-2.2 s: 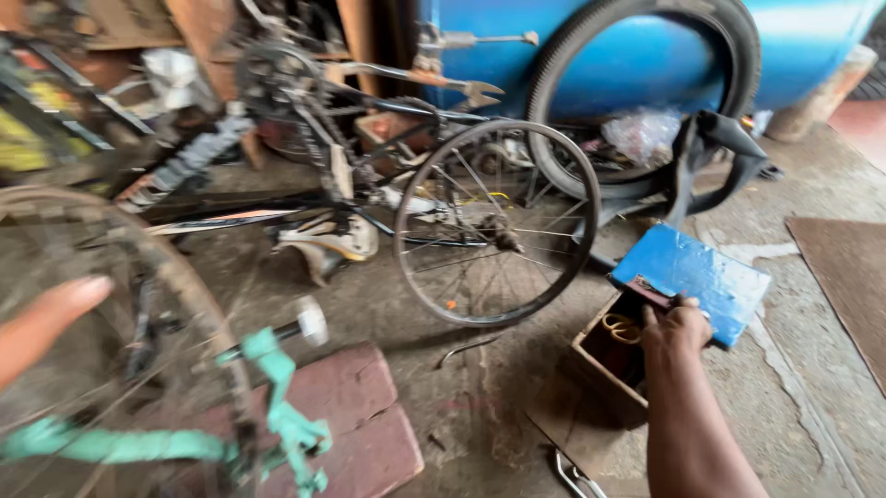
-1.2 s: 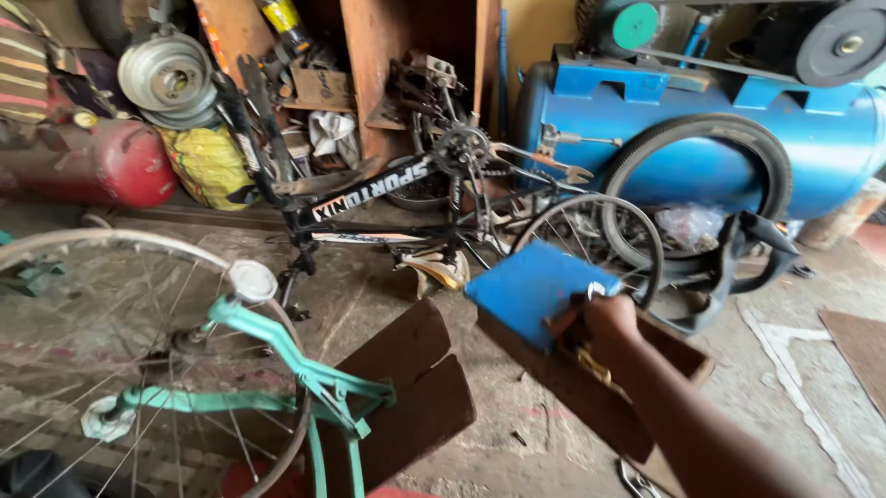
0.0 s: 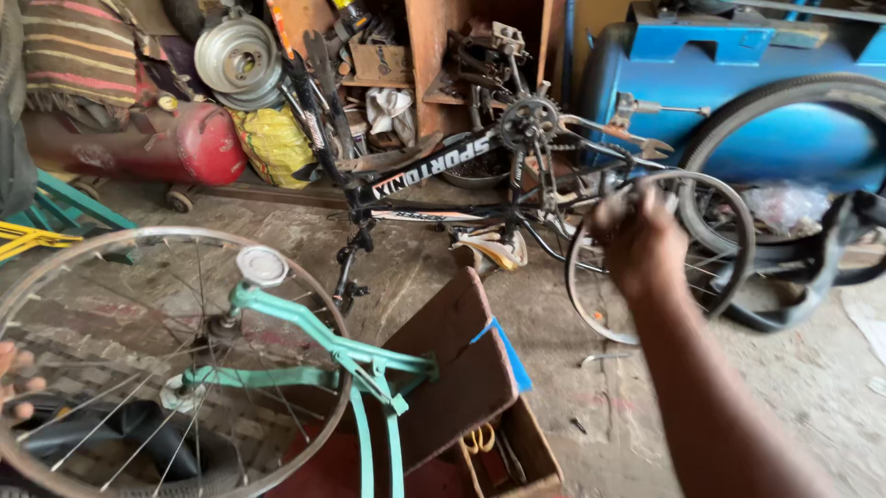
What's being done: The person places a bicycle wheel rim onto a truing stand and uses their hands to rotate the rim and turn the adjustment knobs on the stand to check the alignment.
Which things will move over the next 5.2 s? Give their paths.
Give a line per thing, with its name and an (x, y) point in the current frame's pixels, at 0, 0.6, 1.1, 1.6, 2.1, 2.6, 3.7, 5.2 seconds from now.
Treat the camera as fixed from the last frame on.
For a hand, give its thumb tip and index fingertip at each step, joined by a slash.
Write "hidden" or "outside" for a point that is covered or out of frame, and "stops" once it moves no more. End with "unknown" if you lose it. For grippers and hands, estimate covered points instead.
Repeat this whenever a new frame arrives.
black spoked bicycle wheel rim: (177, 362) (166, 352) (313, 299) (436, 273) (489, 255) (474, 286) (471, 262) (468, 255)
green truing stand with maroon base: (374, 371) (365, 381) (419, 397) (448, 386) (507, 373) (496, 377) (489, 396) (467, 372)
left hand: (77, 338)/(61, 326) (41, 320)/(14, 297) (280, 195)/(221, 130) (439, 195)/(387, 120) (492, 166)/(447, 105) (484, 165)/(442, 110) (359, 213)/(349, 205) (342, 222)/(332, 223)
right hand: (624, 211)/(623, 205) (651, 173)/(613, 186) (469, 281)/(465, 289) (476, 250)/(471, 250) (531, 231)/(525, 234) (520, 239)/(518, 242) (623, 217)/(611, 209) (539, 192)/(552, 205)

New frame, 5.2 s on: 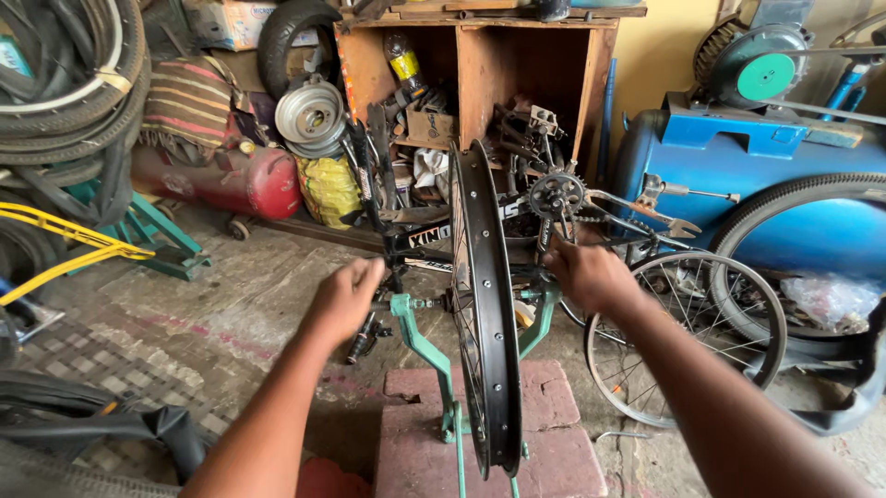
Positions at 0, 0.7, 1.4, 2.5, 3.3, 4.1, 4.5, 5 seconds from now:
black spoked bicycle wheel rim: (483, 304) (479, 314) (487, 311) (485, 305) (478, 306) (494, 287) (492, 293) (500, 279)
left hand: (375, 263)/(367, 263) (383, 265)/(362, 280) (380, 275)/(369, 288) (350, 273)/(350, 309) (349, 282)/(356, 285) (356, 271)/(369, 265) (360, 273)/(376, 275) (420, 273)/(406, 251)
right hand: (553, 253)/(566, 267) (527, 267)/(549, 284) (539, 272)/(558, 286) (610, 264)/(612, 273) (589, 278)/(585, 278) (612, 270)/(596, 286) (602, 271)/(595, 281) (636, 288)/(633, 293)

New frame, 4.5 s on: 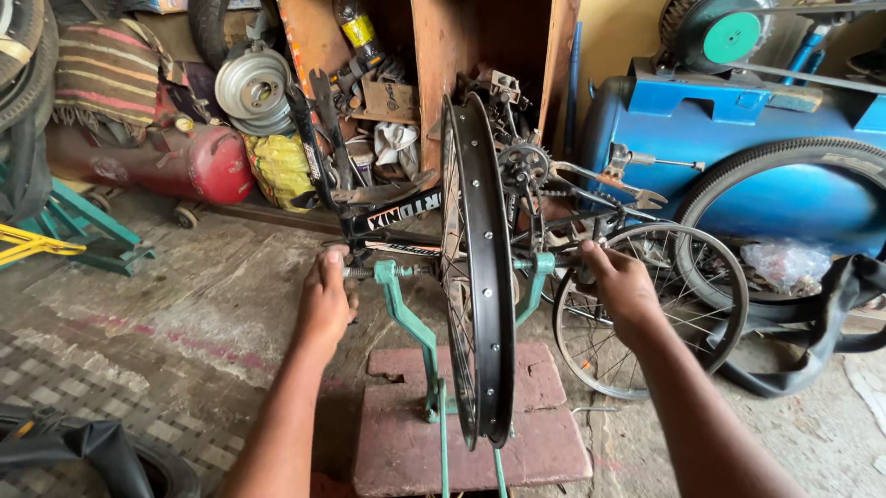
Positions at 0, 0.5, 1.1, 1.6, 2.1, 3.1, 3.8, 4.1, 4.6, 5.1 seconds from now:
black spoked bicycle wheel rim: (478, 270) (487, 253) (479, 250) stops
small round metal spoke wrench: hidden hidden hidden hidden hidden hidden (554, 427) (558, 430) (540, 471) (536, 428)
left hand: (333, 254)/(350, 256) (401, 250)/(383, 227) (438, 307)/(446, 303) (440, 490)/(430, 482) (430, 484)/(417, 493) (435, 489)/(424, 497) (432, 483)/outside (427, 480)/(412, 492) (433, 476)/(420, 489) (443, 434)/(444, 452)
right hand: (589, 243)/(580, 254) (623, 259)/(618, 265) (624, 308)/(616, 316) (532, 466)/(524, 457) (536, 469)/(527, 476) unknown

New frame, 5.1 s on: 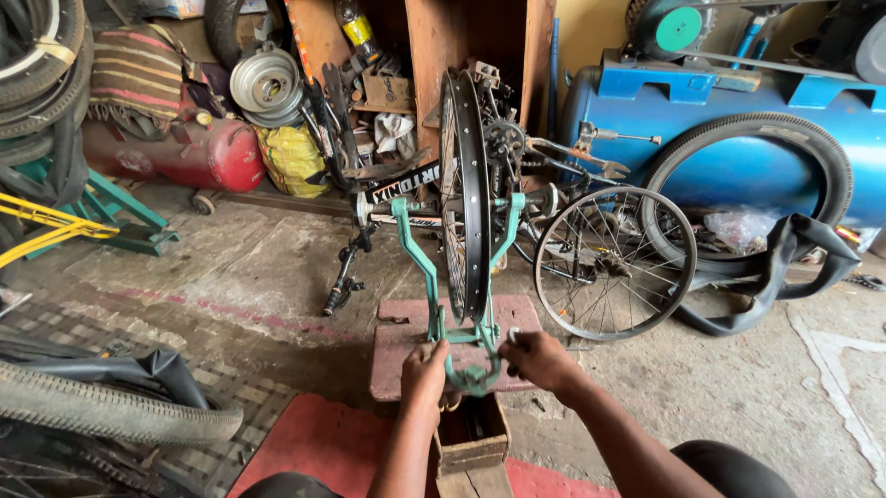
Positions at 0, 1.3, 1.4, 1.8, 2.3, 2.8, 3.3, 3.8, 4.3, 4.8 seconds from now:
black spoked bicycle wheel rim: (464, 198) (464, 198) (464, 198) (464, 198) (464, 198) (464, 198) (464, 198) (471, 213) (481, 221) (488, 230)
green truing stand with maroon base: (461, 332) (469, 312) (469, 313) (471, 318) (468, 317) (466, 321) (468, 317) (475, 331) (473, 326) (466, 331)
small round metal spoke wrench: (514, 336) (522, 306) (522, 306) (533, 304) (514, 321) (507, 316) (516, 315) (558, 240) (572, 234) (577, 239)
left hand: (445, 341)/(445, 357) (431, 323)/(456, 317) (430, 322)/(456, 317) (428, 330)/(454, 330) (428, 329)/(455, 328) (426, 330)/(453, 328) (428, 322)/(452, 319) (454, 286)/(459, 287) (480, 304)/(472, 334) (503, 328)/(493, 356)
right hand: (503, 349)/(503, 360) (507, 312)/(507, 327) (507, 311)/(507, 327) (515, 311)/(516, 312) (499, 322)/(501, 335) (495, 325)/(500, 326) (504, 316)/(509, 321) (547, 240)/(533, 259) (562, 235)/(549, 246) (553, 240)/(550, 249)

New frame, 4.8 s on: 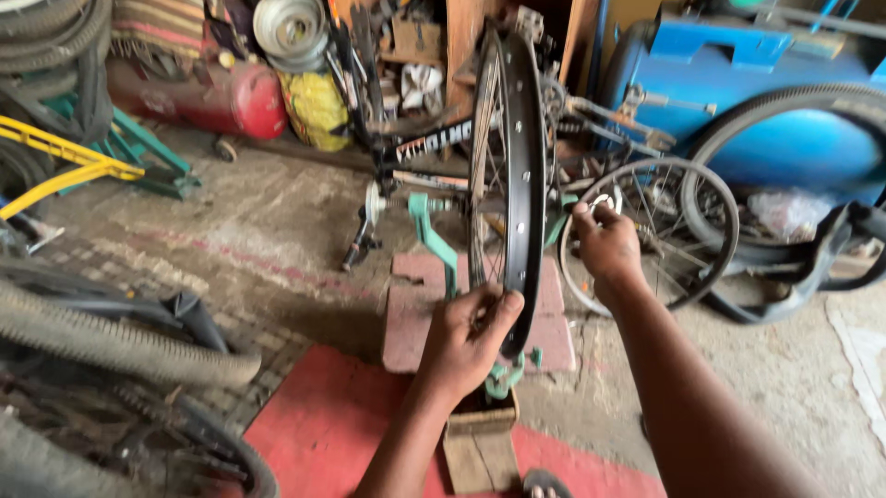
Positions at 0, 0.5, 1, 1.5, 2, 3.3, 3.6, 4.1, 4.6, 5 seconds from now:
black spoked bicycle wheel rim: (507, 194) (499, 213) (473, 232) (491, 229) (491, 236) (487, 236) (489, 236) stops
green truing stand with maroon base: (478, 297) (479, 308) (480, 315) (494, 317) (483, 323) (481, 310) (483, 310) (480, 319) (481, 318) (490, 324)
small round metal spoke wrench: (601, 208) (628, 192) (623, 207) (626, 183) (637, 198) (626, 198) (625, 193) (622, 199) (631, 205) (640, 211)
left hand: (516, 299)/(503, 325) (510, 331)/(496, 339) (372, 199)/(355, 191) (375, 223)/(371, 224) (371, 212)/(368, 211) (369, 192)/(376, 217) (374, 186)/(383, 206) (370, 203)/(376, 208) (377, 208)/(371, 194) (451, 252)/(439, 211)
right hand: (575, 207)/(571, 216) (616, 196)/(603, 207) (599, 220)/(601, 217) (605, 199)/(606, 198) (624, 203)/(617, 210) (597, 191)/(587, 210) (600, 182)/(592, 215) (596, 182)/(595, 204) (876, 49)/(860, 18) (607, 198)/(598, 197)

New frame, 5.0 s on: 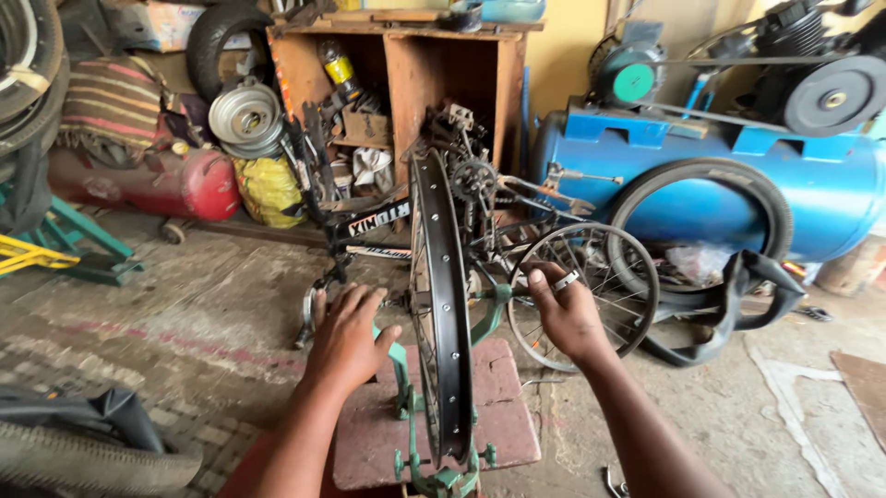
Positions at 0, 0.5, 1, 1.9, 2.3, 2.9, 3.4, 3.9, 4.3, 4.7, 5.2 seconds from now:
black spoked bicycle wheel rim: (440, 304) (441, 298) (449, 304) (442, 287) (445, 282) (445, 282) (445, 282) (450, 282) (448, 283) (441, 279) (468, 290)
green truing stand with maroon base: (436, 401) (435, 395) (431, 392) (440, 417) (432, 415) (426, 416) (429, 420) (428, 419) (433, 416) (451, 401) (477, 401)
small round metal spoke wrench: (565, 281) (536, 288) (487, 284) (538, 310) (524, 387) (516, 389) (512, 393) (513, 402) (499, 385) hidden hidden
left hand: (395, 328)/(381, 289) (400, 311)/(396, 282) (398, 307)/(396, 289) (442, 337)/(428, 349) (406, 460)/(402, 437) (400, 460)/(391, 438) (391, 445)/(390, 420) (409, 453)/(411, 427) (442, 462)/(438, 438) (422, 440)/(428, 421) (432, 349)/(435, 348)
right hand: (534, 271)/(528, 269) (505, 290)/(502, 276) (480, 300)/(477, 290) (506, 313)/(504, 302) (508, 388)/(521, 397) (502, 393)/(517, 393) (500, 395)/(514, 393) (510, 394)/(517, 394) (505, 388)/(500, 376) (485, 381)/(479, 376) (531, 387)/(517, 369)

